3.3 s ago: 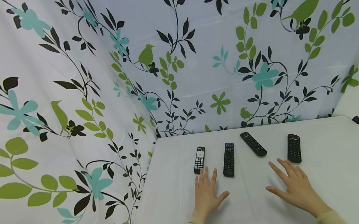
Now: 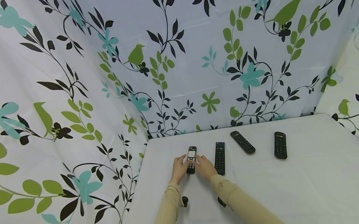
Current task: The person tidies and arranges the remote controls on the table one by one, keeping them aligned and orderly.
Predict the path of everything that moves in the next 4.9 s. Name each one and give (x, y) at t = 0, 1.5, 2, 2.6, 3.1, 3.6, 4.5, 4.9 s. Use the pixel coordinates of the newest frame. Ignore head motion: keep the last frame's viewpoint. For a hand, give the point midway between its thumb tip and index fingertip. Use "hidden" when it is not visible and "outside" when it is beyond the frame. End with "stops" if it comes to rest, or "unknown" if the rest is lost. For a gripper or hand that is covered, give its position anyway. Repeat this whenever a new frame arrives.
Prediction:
black remote with white buttons: (191, 160) (192, 161) (194, 167) (197, 171) (198, 173) stops
left hand: (184, 157) (185, 164) (188, 169) (190, 174) (190, 178) (191, 179) (195, 169) (209, 162)
right hand: (191, 158) (193, 167) (195, 172) (198, 178) (199, 181) (199, 182) (209, 169) (221, 162)

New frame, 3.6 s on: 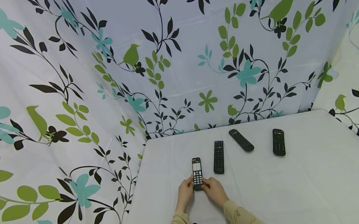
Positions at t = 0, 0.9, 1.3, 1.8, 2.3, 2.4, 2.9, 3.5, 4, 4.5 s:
long rectangular black remote: (219, 157) (219, 157) (218, 157) (219, 156) (218, 157) (219, 159) (218, 163) (218, 167) stops
left hand: (190, 178) (194, 168) (208, 161) (211, 163) (212, 165) (212, 166) (213, 171) (213, 177) (213, 177) (218, 170)
right hand: (199, 182) (208, 168) (220, 160) (222, 163) (222, 164) (222, 165) (223, 170) (223, 175) (223, 175) (229, 169)

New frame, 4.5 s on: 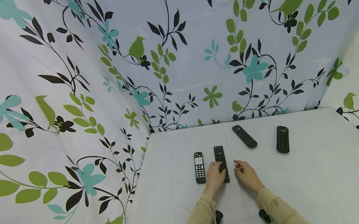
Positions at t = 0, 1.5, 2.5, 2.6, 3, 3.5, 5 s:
slim rounded black remote: (245, 136) (245, 136) (246, 138) (246, 139) (247, 143) (247, 148) (246, 157)
left hand: (220, 166) (249, 147) (247, 152) (246, 153) (246, 159) (246, 165) (244, 174)
right hand: (231, 165) (255, 137) (251, 145) (251, 145) (252, 150) (252, 156) (250, 165)

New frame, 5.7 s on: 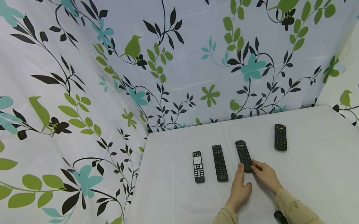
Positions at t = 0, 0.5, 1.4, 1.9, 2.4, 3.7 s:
left hand: (244, 172) (245, 164) (265, 149) unknown
right hand: (249, 163) (257, 158) (283, 139) (284, 144) (281, 147) unknown

